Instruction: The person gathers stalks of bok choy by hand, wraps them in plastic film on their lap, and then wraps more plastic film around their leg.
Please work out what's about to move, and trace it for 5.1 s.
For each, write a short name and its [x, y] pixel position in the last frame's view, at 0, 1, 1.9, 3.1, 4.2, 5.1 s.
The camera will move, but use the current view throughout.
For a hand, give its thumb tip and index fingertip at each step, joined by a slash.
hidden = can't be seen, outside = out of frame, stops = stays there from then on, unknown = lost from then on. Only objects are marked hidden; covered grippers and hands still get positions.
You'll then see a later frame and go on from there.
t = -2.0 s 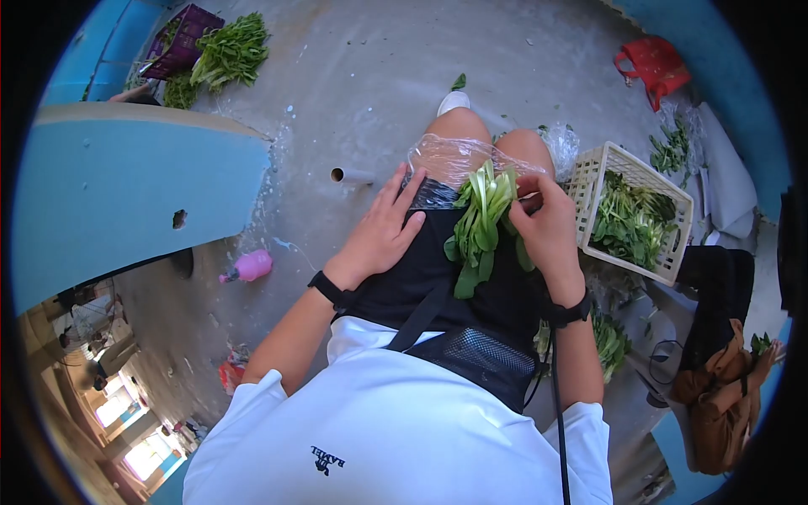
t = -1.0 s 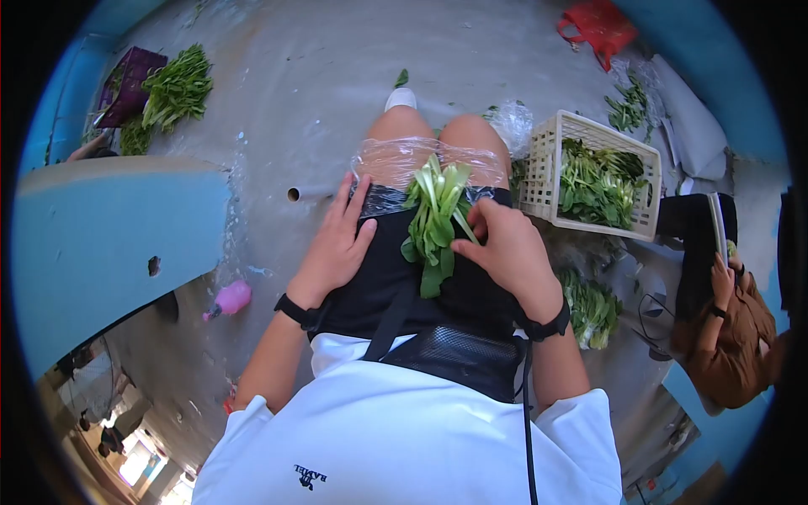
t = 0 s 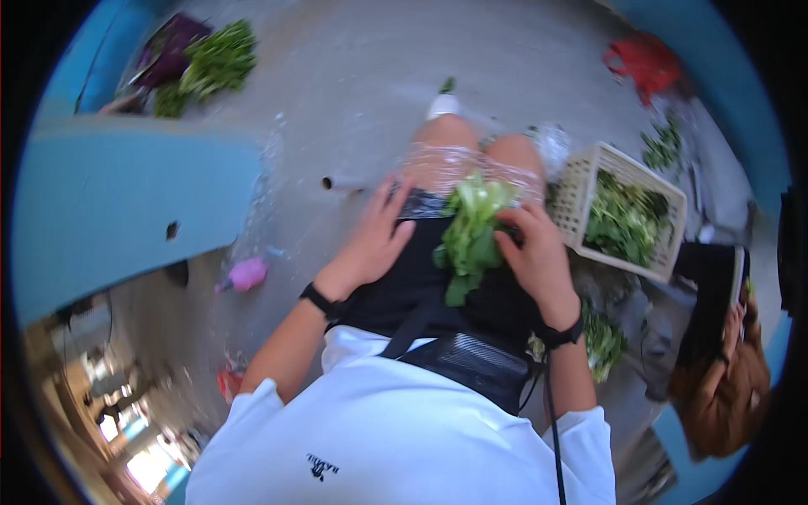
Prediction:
bunch of bok choy stalks: [473, 232] [472, 231] [472, 231] [472, 231] [472, 231] [460, 246]
small head of bok choy: hidden hidden hidden [595, 197] [611, 208] [452, 221]
right hand: [500, 237]/[503, 220] [592, 204]/[595, 209] [583, 200]/[589, 204] [590, 191]/[592, 199] [608, 198]/[609, 192] [462, 211]/[468, 191]

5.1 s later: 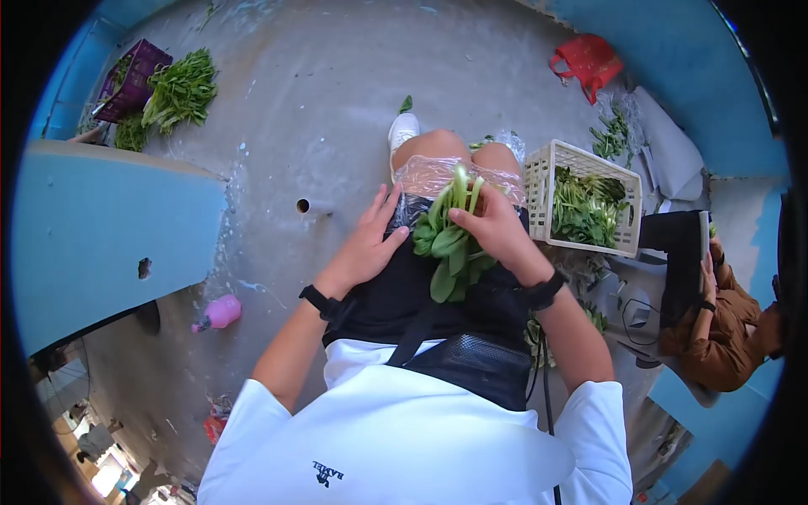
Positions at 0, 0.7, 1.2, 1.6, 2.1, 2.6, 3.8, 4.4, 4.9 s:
bunch of bok choy stalks: [452, 242] [462, 231] [466, 231] [468, 230] [469, 207] [464, 227] [464, 202] [456, 233] [457, 231]
small head of bok choy: [446, 217] [439, 226] [419, 217] [416, 234] [432, 255] [413, 242] [439, 250] [412, 229] [395, 219]
left hand: [405, 229]/[397, 185] [443, 197]/[430, 184] [409, 199]/[402, 198] [414, 212]/[408, 209] [440, 240]/[438, 226] [415, 218]/[423, 205] [436, 241]/[438, 230] [413, 214]/[422, 211] [399, 220]/[399, 214]
right hand: [455, 206]/[456, 190] [484, 210]/[485, 195] [501, 204]/[498, 196] [494, 201]/[503, 200] [449, 231]/[458, 242] [471, 185]/[483, 190] [454, 232]/[456, 246] [448, 192]/[454, 191] [455, 211]/[468, 226]

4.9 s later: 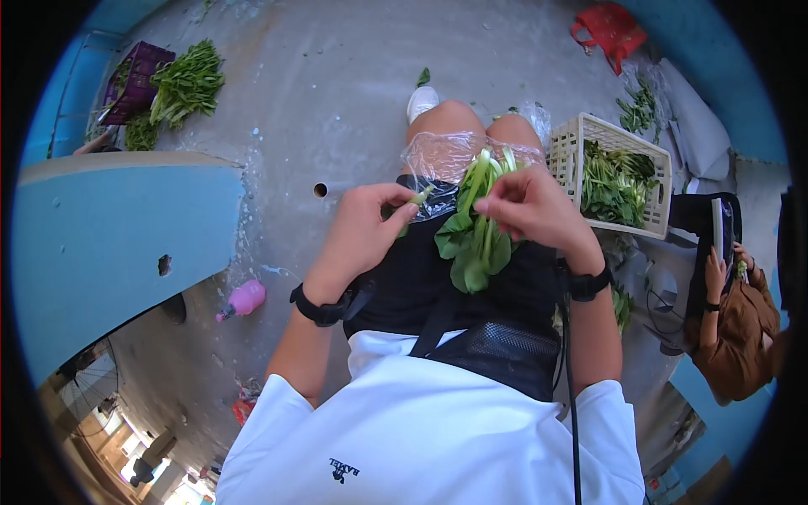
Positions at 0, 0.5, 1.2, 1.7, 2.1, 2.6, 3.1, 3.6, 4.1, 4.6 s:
bunch of bok choy stalks: [480, 222] [480, 222] [480, 223] [487, 215] [487, 215] [487, 215] [487, 215] [487, 215] [503, 226] [503, 230]
sheet of clear plastic film: [457, 160] [457, 160] [457, 160] [457, 160] [457, 160] [472, 160] [482, 156] [477, 162] [502, 167] [490, 162]
small head of bok choy: [413, 210] [446, 213] [424, 215] [459, 239] [433, 197] hidden hidden hidden hidden hidden
left hand: [416, 211]/[416, 203] [457, 227]/[453, 203] [432, 221]/[424, 211] [452, 247]/[454, 238] [447, 199]/[433, 188] [418, 178]/[399, 182] [470, 196]/[434, 171] [423, 184]/[422, 182] [511, 195]/[508, 184] [511, 205]/[509, 183]
right hand: [477, 202]/[492, 217] [445, 209]/[455, 217] [483, 182]/[504, 191] [459, 245]/[478, 259] [492, 212]/[495, 229] [546, 157]/[553, 167] [532, 172]/[538, 180] [539, 170]/[546, 173] [538, 173]/[542, 176] [512, 156]/[524, 145]

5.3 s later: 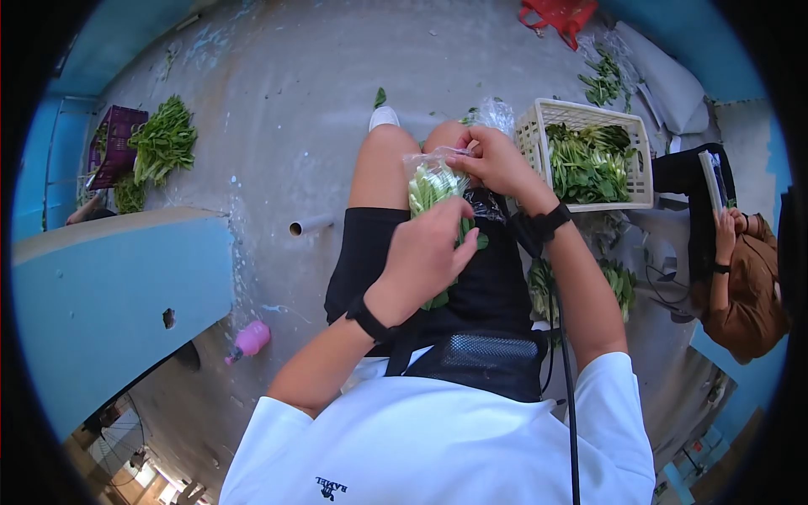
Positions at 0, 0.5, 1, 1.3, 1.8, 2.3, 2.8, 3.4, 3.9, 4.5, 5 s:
bunch of bok choy stalks: [444, 221] [449, 227] [453, 229] [454, 233] [441, 238] [472, 240] [465, 240] [473, 240] [462, 239] [472, 238] [475, 229]
sheet of clear plastic film: [442, 175] [444, 176] [448, 173] [454, 174] [451, 173] [469, 175] [460, 177] [461, 174] [442, 176] [423, 194] [447, 207]
left hand: [468, 233]/[466, 215] [463, 231]/[458, 226] [465, 223]/[460, 213] [459, 208]/[457, 196] [432, 218]/[465, 201] [467, 225]/[480, 203] [452, 230]/[463, 208] [461, 231]/[469, 206] [451, 218]/[454, 211] [437, 232]/[443, 205] [443, 232]/[450, 194]
right hand: [448, 159]/[457, 155] [449, 161]/[464, 155] [454, 155]/[479, 156] [474, 168]/[489, 182] [481, 167]/[487, 175] [506, 176]/[507, 166] [497, 163]/[495, 152] [490, 154]/[496, 155] [471, 143]/[482, 148] [441, 154]/[445, 151] [437, 151]/[445, 149]

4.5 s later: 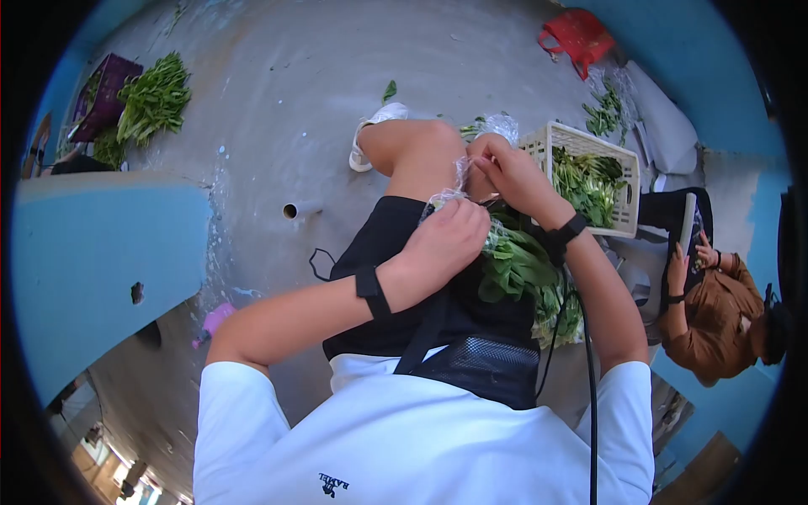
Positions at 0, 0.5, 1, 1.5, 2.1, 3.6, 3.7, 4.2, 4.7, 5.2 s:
bunch of bok choy stalks: [501, 246] [504, 238] [511, 224] [506, 211] [510, 224] [517, 228] [521, 231] [530, 215] stops
sheet of clear plastic film: [457, 196] [479, 213] [483, 197] [486, 186] [487, 202] [493, 213] [496, 215] [498, 184] [490, 183] [494, 188]
left hand: [465, 235]/[475, 210] [469, 236]/[486, 201] [475, 224]/[481, 198] [469, 219]/[479, 195] [464, 231]/[481, 197] [481, 234]/[495, 215] [488, 236]/[504, 219] [498, 213]/[509, 188] stops
right hand: [479, 160]/[482, 158] [476, 157]/[481, 156] [475, 154]/[478, 154] [490, 252]/[492, 243] [570, 189]/[573, 179] [492, 161]/[479, 145] [495, 163]/[486, 150] [494, 155]/[494, 157] [489, 153]/[489, 160] [493, 152]/[490, 152]

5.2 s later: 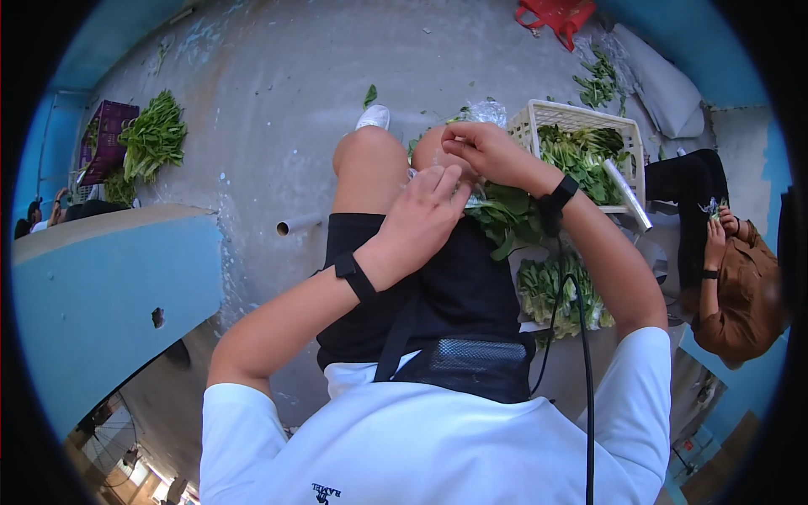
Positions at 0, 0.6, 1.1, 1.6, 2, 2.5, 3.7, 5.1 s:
bunch of bok choy stalks: [492, 207] [492, 216] [491, 226] [486, 230] [481, 228] [488, 221] [494, 209] [479, 208]
sheet of clear plastic film: [451, 184] [434, 191] [428, 201] [426, 205] [423, 198] [434, 194] [436, 174] [443, 180]
left hand: [455, 211]/[466, 182] [457, 226]/[464, 208] [461, 239]/[464, 221] [457, 243]/[465, 224] [447, 230]/[466, 209] [455, 230]/[462, 218] [465, 209]/[475, 182] [457, 192]/[433, 166]
right hand: [445, 146]/[445, 146] [449, 158]/[449, 151] [436, 172]/[432, 158] [428, 168]/[416, 152] [447, 175]/[427, 157] [455, 177]/[446, 155] [445, 152]/[453, 153] [444, 184]/[448, 179]

